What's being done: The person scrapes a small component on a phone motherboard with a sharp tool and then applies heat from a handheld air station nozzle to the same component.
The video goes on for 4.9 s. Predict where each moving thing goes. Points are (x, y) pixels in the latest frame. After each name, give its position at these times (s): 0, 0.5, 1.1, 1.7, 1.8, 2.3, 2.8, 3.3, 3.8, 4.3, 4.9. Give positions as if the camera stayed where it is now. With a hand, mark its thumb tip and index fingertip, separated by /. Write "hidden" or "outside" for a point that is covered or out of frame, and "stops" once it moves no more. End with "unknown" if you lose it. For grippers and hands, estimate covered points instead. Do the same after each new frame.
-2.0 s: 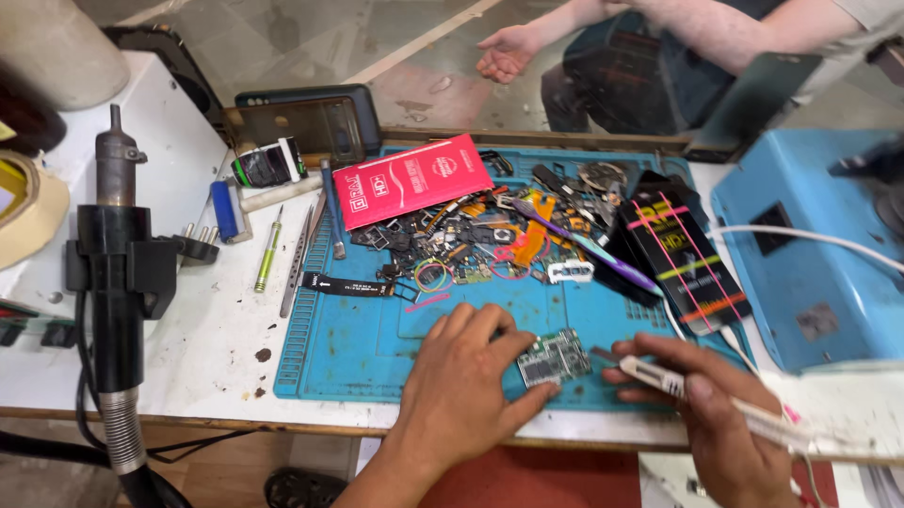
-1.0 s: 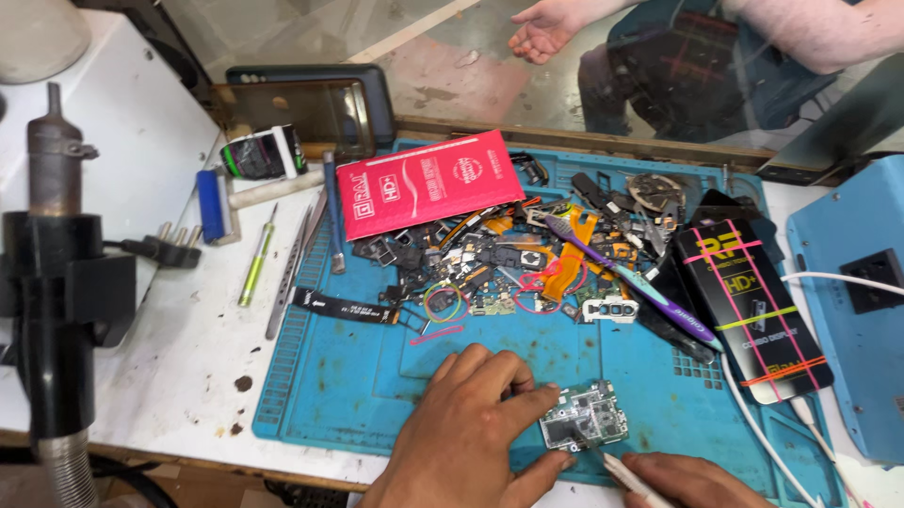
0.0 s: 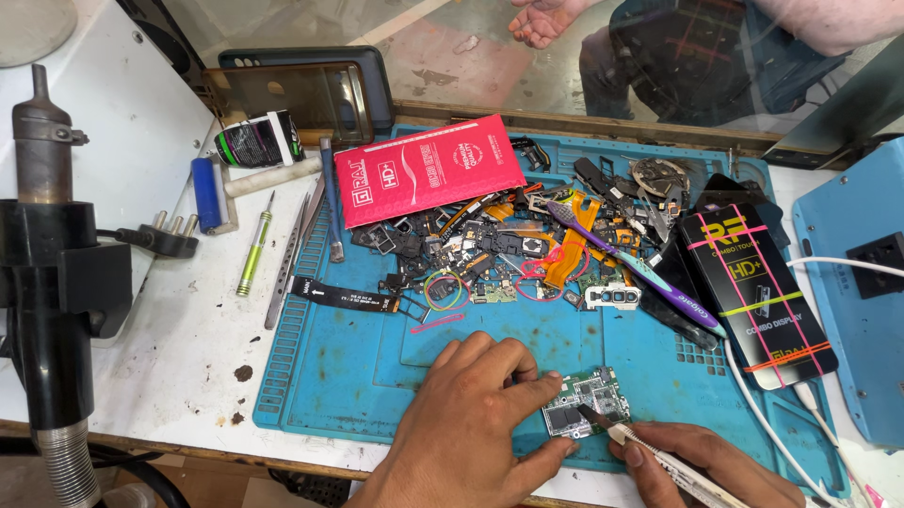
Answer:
white utility knife: (684, 474) (683, 477) (708, 504) outside (714, 490) (694, 492) (713, 497) outside outside (702, 501) (697, 500)
green phone motherboard: (585, 404) (582, 404) (581, 413) (584, 432) stops
left hand: (560, 452)/(553, 391) (563, 454)/(555, 393) (562, 457)/(554, 397) (593, 495)/(577, 423) (622, 502)/(612, 439) (640, 455)/(653, 427) (572, 479)/(547, 400) (563, 465)/(547, 403) stops
right hand: (631, 446)/(639, 426) (633, 447)/(639, 426) (630, 447)/(636, 432) (626, 463)/(635, 434) (630, 440)/(642, 423) (620, 447)/(630, 430) (642, 452)/(642, 427) (633, 458)/(635, 439) (626, 459)/(626, 443) (627, 452)/(628, 434) (623, 454)/(626, 434)

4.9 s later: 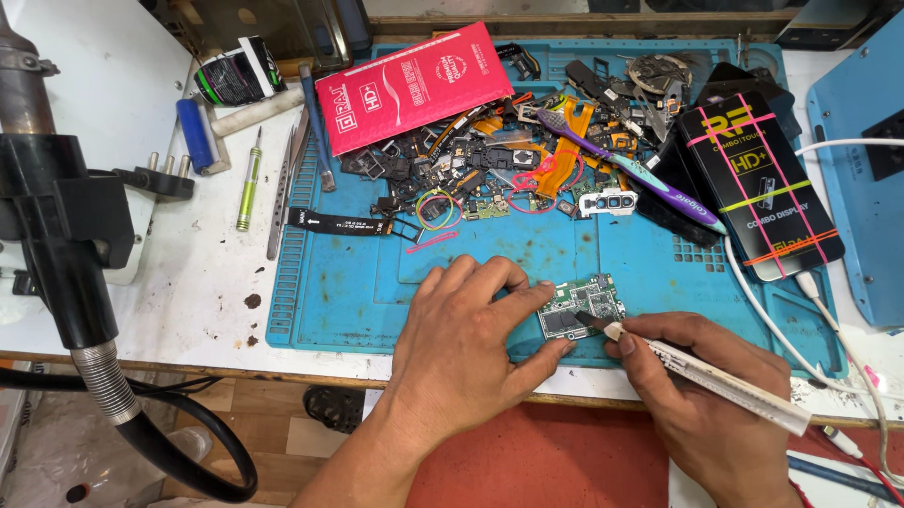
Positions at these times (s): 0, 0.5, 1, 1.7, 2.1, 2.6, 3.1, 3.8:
white utility knife: (699, 371) (700, 372) (699, 373) (715, 379) (732, 414) hidden hidden (683, 481)
metal tweezers: (281, 196) (281, 196) (281, 196) (281, 196) (281, 196) (281, 196) (424, 226) (730, 289)
green phone motherboard: (581, 308) (579, 308) (578, 307) (579, 310) (570, 323) (547, 327) (557, 323) (570, 317)
right hand: (626, 336)/(630, 319) (626, 336)/(632, 321) (625, 335)/(628, 326) (634, 337)/(636, 324) (684, 407)/(696, 398) (567, 320)/(573, 295) (294, 184)/(279, 193) (678, 290)/(700, 278)

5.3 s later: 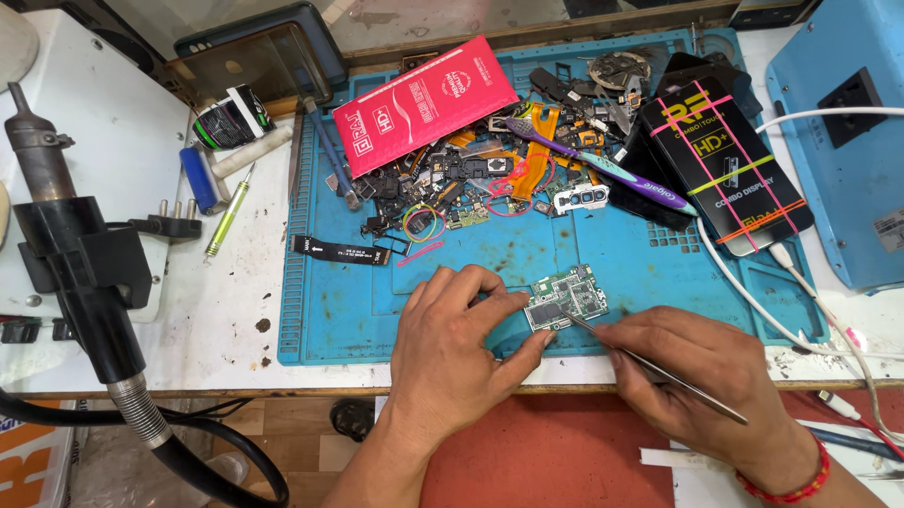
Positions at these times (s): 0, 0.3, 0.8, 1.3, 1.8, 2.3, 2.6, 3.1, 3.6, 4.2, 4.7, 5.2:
metal tweezers: (658, 370) (648, 364) (659, 361) (659, 354) (658, 369) (646, 363) (649, 374) (652, 366) (652, 368) (657, 364) (647, 356) (678, 355)
right hand: (618, 352)/(603, 327) (617, 351)/(600, 324) (618, 345)/(603, 321) (618, 342)/(605, 318) (615, 352)/(602, 324) (611, 351)/(597, 326) (607, 354)/(592, 332) (611, 350)/(598, 328) (607, 352)/(593, 330) (609, 347)/(601, 327) (607, 342)/(596, 320) (617, 339)/(620, 313)

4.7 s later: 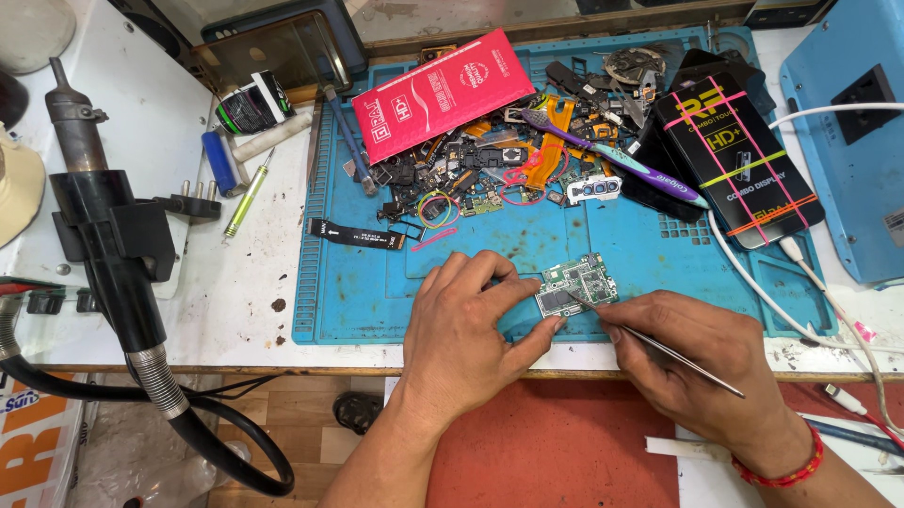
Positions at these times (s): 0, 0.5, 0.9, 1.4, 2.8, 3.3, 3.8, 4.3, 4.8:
metal tweezers: (655, 344) (686, 344) (675, 352) (658, 350) (662, 349) (661, 348) (674, 350) (674, 328) (686, 307)
right hand: (616, 331)/(606, 308) (626, 328)/(629, 303) (625, 333)/(615, 309) (620, 336)/(607, 309) (621, 335)/(609, 315) (621, 332)/(610, 311) (625, 327)/(613, 312) (619, 309)/(613, 298) (633, 291)/(622, 290)

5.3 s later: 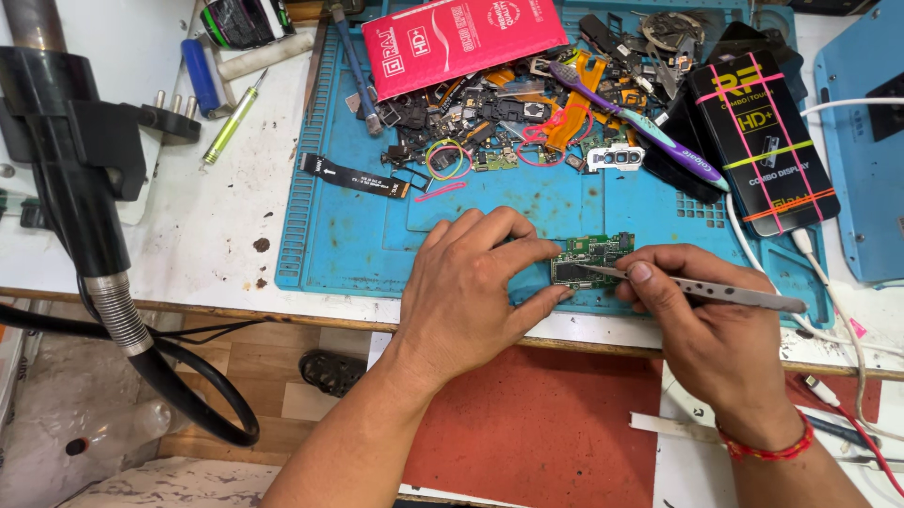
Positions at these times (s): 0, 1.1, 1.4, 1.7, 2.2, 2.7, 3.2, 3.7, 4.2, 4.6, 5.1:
white utility knife: (681, 429) (681, 429) (681, 429) (681, 429) (681, 429) (681, 429) (681, 429) (681, 429) (743, 358) (771, 269) (705, 303)
metal tweezers: (692, 286) (668, 327) (676, 332) (686, 329) (690, 328) (692, 330) (822, 332) hidden hidden hidden hidden
right hand: (640, 266)/(627, 264) (612, 295)/(610, 280) (618, 298)/(616, 286) (627, 291)/(626, 283) (633, 286)/(631, 282) (637, 284)/(638, 272) (796, 326)/(774, 280) (721, 456)/(717, 419) (733, 349)/(721, 345) (721, 247)/(701, 220) (689, 293)/(678, 275)

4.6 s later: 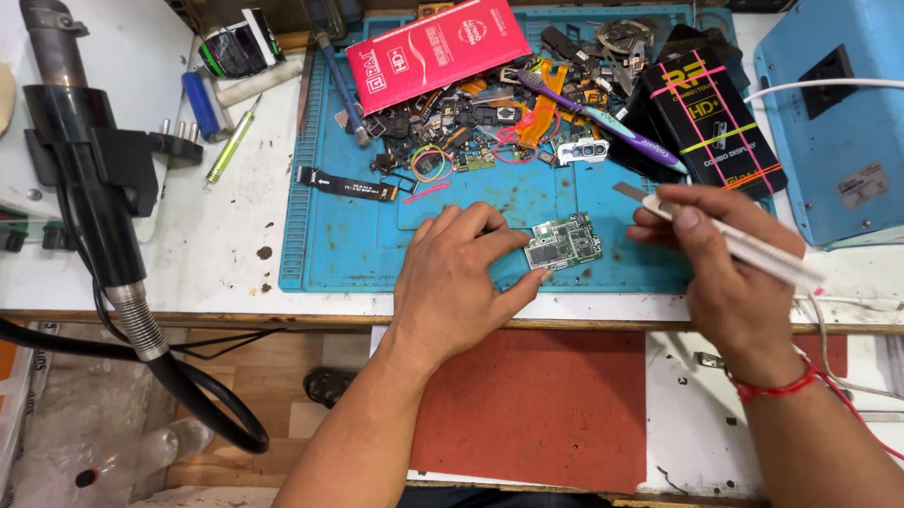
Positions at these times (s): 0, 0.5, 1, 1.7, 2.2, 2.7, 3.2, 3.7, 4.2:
white utility knife: (723, 237) (674, 275) (655, 280) (654, 274) (653, 275) (654, 268) (652, 273) (652, 268) (652, 261)
right hand: (680, 222)/(662, 200) (659, 268)/(648, 253) (644, 274)/(629, 265) (644, 264)/(631, 261) (643, 266)/(630, 261) (644, 254)/(631, 256) (642, 262)/(629, 260) (641, 257)/(629, 256) (644, 244)/(629, 252)

